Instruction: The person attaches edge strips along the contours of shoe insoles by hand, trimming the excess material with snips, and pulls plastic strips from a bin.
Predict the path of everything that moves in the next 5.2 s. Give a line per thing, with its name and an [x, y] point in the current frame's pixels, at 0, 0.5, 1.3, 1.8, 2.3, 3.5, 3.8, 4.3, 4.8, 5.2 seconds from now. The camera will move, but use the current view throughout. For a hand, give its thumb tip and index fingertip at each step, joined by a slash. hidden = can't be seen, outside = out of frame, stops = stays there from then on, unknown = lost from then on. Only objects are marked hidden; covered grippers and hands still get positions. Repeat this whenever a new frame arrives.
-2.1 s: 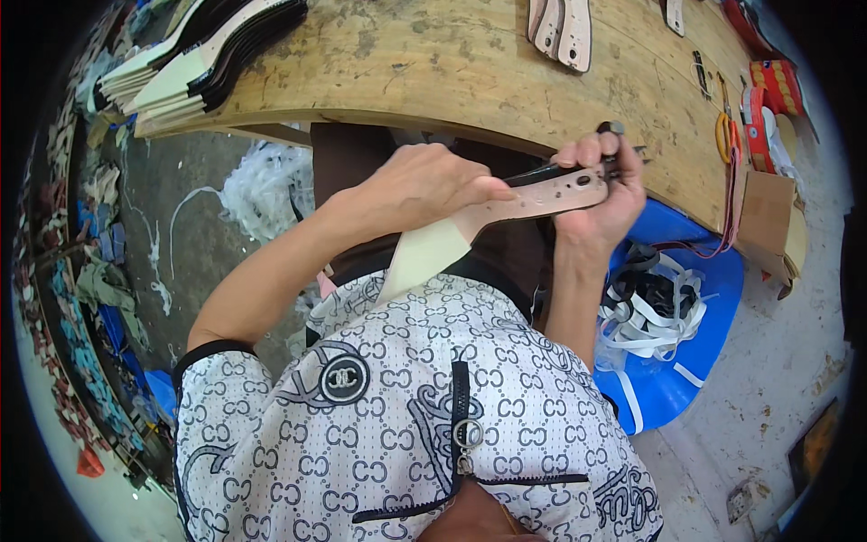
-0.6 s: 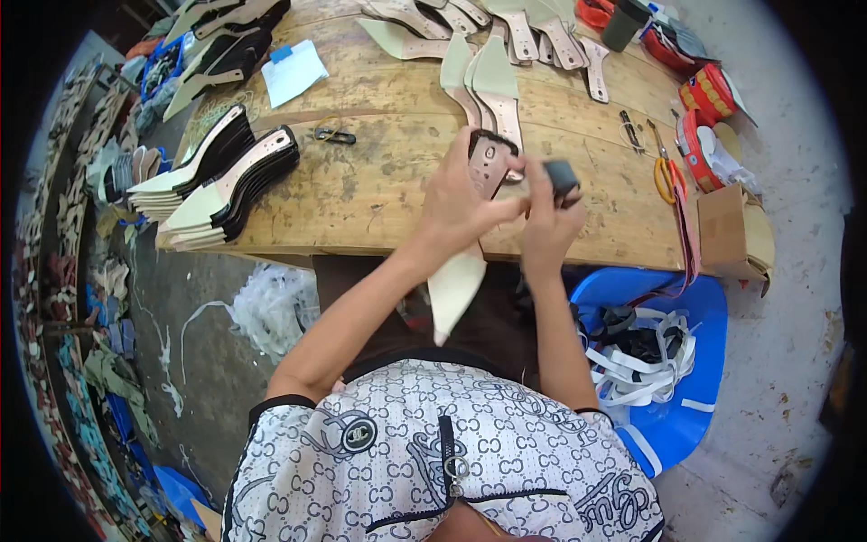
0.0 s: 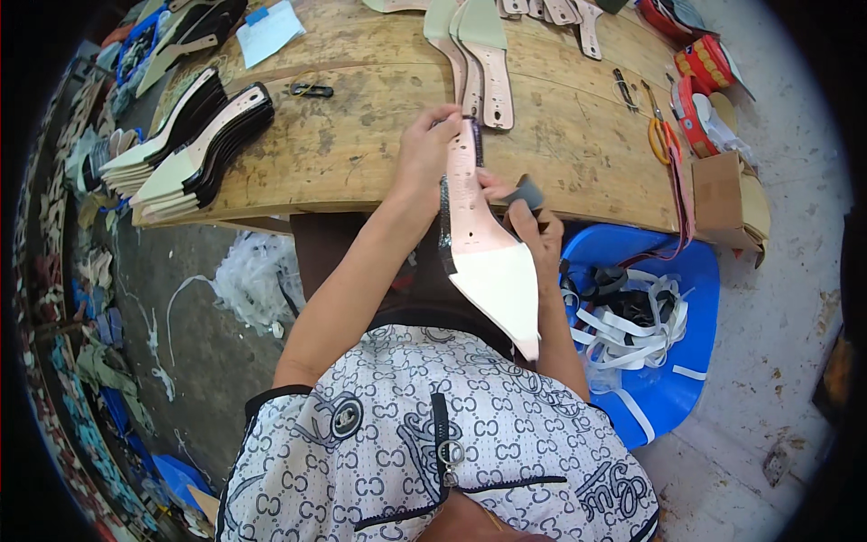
pink and cream pointed insole: [477, 233] [522, 182] [503, 252] [505, 254] [506, 258] [514, 290] [514, 288] [507, 270] [487, 254] [472, 265]
long black edge strip: [524, 194] [536, 136] [463, 200] [483, 200] [495, 209] [509, 240] [521, 241] [502, 214] [476, 215] [487, 193]
black thread snips: [539, 225] [555, 216] [513, 202] [532, 205] hidden [544, 235] [553, 234] [553, 235] [552, 236] [533, 246]
left hand: [460, 120]/[464, 116] [433, 184]/[438, 164] [432, 313]/[455, 246] [444, 305]/[465, 239] [448, 306]/[466, 251] [443, 326]/[470, 274] [450, 326]/[477, 271] [458, 297]/[470, 257] [453, 255]/[449, 257] [471, 272]/[463, 258]
right hand: [519, 207]/[490, 198] [555, 206]/[532, 143] [495, 194]/[476, 200] [523, 201]/[499, 208] [534, 229]/[506, 223] [530, 225]/[509, 240] [543, 228]/[522, 245] [560, 273]/[509, 223] [539, 235]/[508, 192] [504, 277]/[496, 207]

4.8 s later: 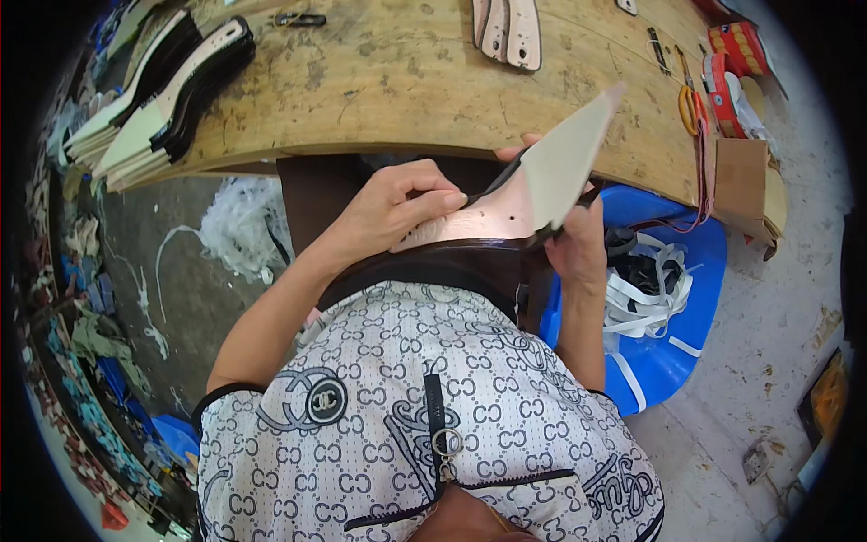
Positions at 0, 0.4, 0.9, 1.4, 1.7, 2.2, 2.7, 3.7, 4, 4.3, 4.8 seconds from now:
pink and cream pointed insole: [507, 210] [489, 222] [491, 180] [552, 233] [587, 181] [535, 164] [498, 172] [488, 215] [485, 233] [506, 219] [481, 245]
long black edge strip: [509, 171] [515, 147] [567, 151] [625, 165] [691, 112] [622, 102] [609, 92] [629, 159] stops
black thread snips: [585, 199] [563, 207] [541, 196] [663, 187] [717, 157] [600, 191] [580, 177] hidden hidden hidden hidden
left hand: [466, 208]/[459, 209] [487, 230]/[476, 212] [494, 242]/[515, 138] [541, 324]/[551, 208] [594, 282]/[612, 153] [532, 248]/[552, 125] [487, 249]/[521, 145] [487, 192]/[483, 178] [475, 197]/[474, 194] [461, 160]/[481, 196] [440, 274]/[429, 283]
right hand: [574, 198]/[534, 141] [530, 243]/[519, 156] [494, 191]/[532, 148] [629, 163]/[632, 175] [685, 118]/[673, 116] [620, 154]/[589, 160] [557, 136]/[546, 136] [523, 170]/[508, 155] [519, 186]/[506, 174] [542, 153]/[514, 138] [506, 177]/[481, 163]

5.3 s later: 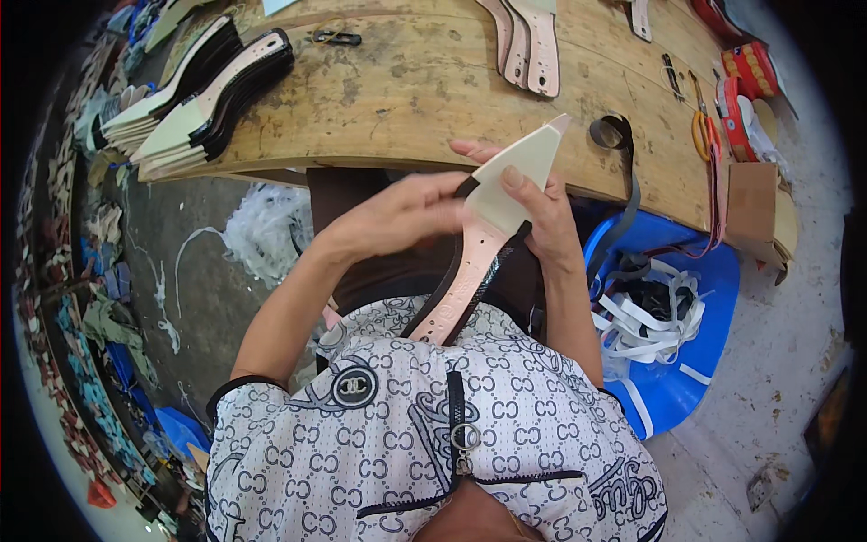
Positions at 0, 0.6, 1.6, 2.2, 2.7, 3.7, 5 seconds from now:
pink and cream pointed insole: [482, 238] [446, 116] [463, 252] [334, 170] [205, 98] stops
pink and cream pointed insole: [540, 27] [540, 27] [540, 27] [540, 27] [540, 27] [508, 23] [438, 191]
long black edge strip: [633, 183] [633, 183] [633, 183] [624, 145] [693, 193] [602, 213] [466, 159]
black thread snips: hidden [527, 187] [546, 184] [669, 192] [747, 206] hidden [511, 164]
left hand: [478, 205]/[492, 196] [374, 49]/[370, 25] [494, 183]/[515, 221] [373, 169]/[366, 134] [266, 71]/[247, 44] outside [411, 106]/[407, 109]
right hand: [503, 172]/[473, 154] [502, 182]/[490, 198] [525, 169]/[513, 185] [641, 135]/[650, 126] [745, 175]/[738, 164] [518, 89]/[519, 92] [478, 151]/[480, 153]

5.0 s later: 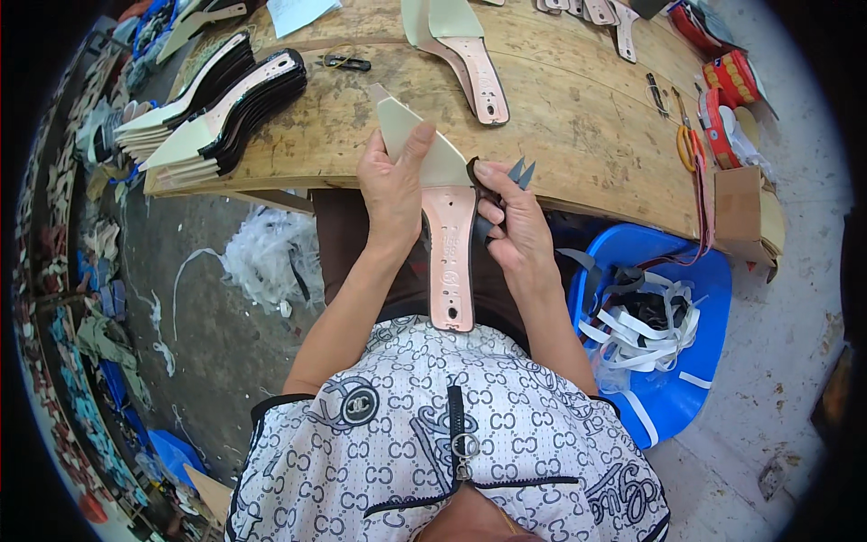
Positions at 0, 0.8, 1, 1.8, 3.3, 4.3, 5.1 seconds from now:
pink and cream pointed insole: [447, 206] [451, 189] [457, 191] [481, 168] [226, 169] [473, 268] [457, 250]
long black edge strip: [477, 173] [492, 157] [489, 157] [538, 156] [420, 106] [609, 161] [598, 121]
black thread snips: [515, 180] [536, 171] [532, 174] hidden hidden hidden [528, 169]
left hand: [426, 124]/[420, 128] [432, 101]/[426, 107] [445, 107]/[435, 113] [472, 99]/[462, 81] [160, 182]/[278, 149] [452, 309]/[461, 255] [466, 274]/[472, 237]
right hand: [485, 167]/[486, 170] [504, 158]/[504, 156] [497, 157]/[500, 160] [521, 133]/[519, 150] [694, 141]/[696, 136] [553, 226]/[546, 237] [493, 178]/[482, 180]

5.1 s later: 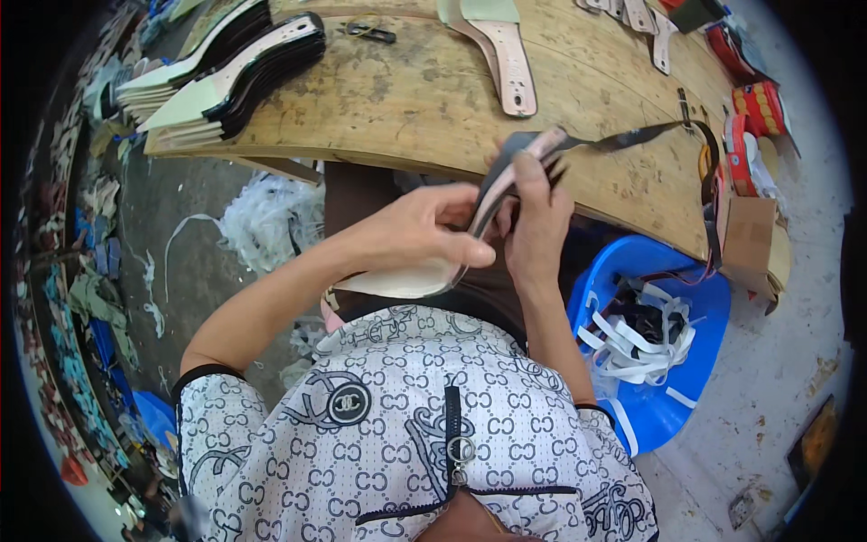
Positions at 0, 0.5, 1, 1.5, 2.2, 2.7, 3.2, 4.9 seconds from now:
pink and cream pointed insole: [467, 244] [463, 243] [475, 245] [452, 194] [414, 202] [506, 163] [509, 228] [560, 251]
long black edge strip: [637, 135] [631, 121] [635, 125] [648, 129] [643, 148] [677, 151] [668, 139] [630, 141]
black thread snips: [553, 171] [588, 197] [598, 174] [576, 143] [613, 243] [600, 201] [607, 231] hidden
left hand: [475, 271]/[485, 232] [477, 277]/[494, 212] [488, 227]/[483, 229] [510, 244]/[498, 152] [466, 237]/[496, 162] [555, 163]/[540, 94] [549, 112]/[541, 98] [510, 283]/[539, 226]
right hand: [516, 175]/[503, 174] [560, 170]/[537, 180] [604, 166]/[583, 176] [557, 110]/[523, 100] [622, 212]/[589, 209] [580, 161]/[569, 153] [589, 187]/[568, 177] [590, 213]/[567, 210]

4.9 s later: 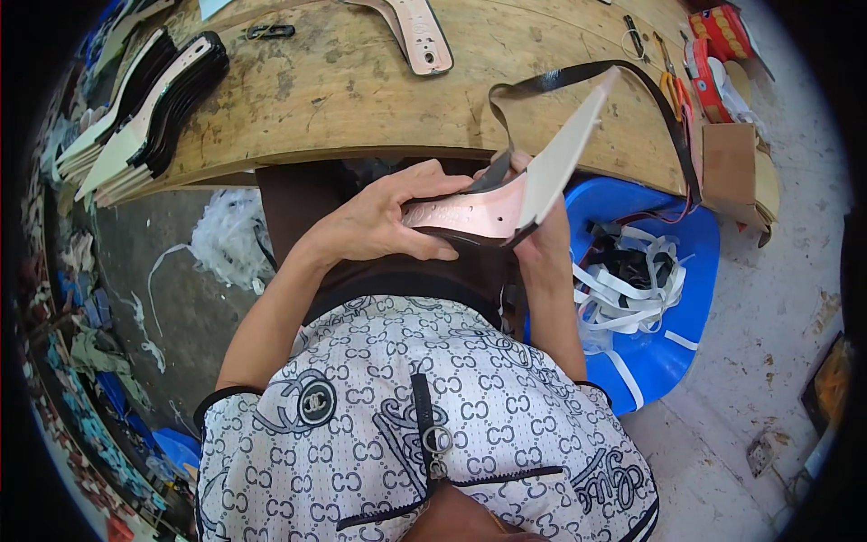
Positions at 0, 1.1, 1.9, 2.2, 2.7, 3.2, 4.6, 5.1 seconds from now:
pink and cream pointed insole: [504, 210] [488, 194] [421, 206] [439, 188] [451, 237] [430, 238] [386, 205] [402, 245]
long black edge strip: [569, 75] [609, 78] [583, 92] [609, 90] stops
black thread snips: hidden [594, 134] [513, 195] [525, 179] [536, 177] [507, 168] [493, 181] [498, 166]
left hand: [451, 257]/[474, 188] [498, 278]/[506, 154] [418, 289]/[442, 171] [460, 258]/[439, 154] [436, 203]/[433, 228] [415, 200]/[424, 196] [423, 209]/[413, 164] [432, 145]/[463, 199]
right hand: [534, 162]/[506, 164] [553, 119]/[549, 129] [494, 159]/[482, 159] [532, 146]/[512, 119] [481, 165]/[472, 161] [451, 150]/[431, 152] [460, 169]/[464, 143] [464, 154]/[452, 175]

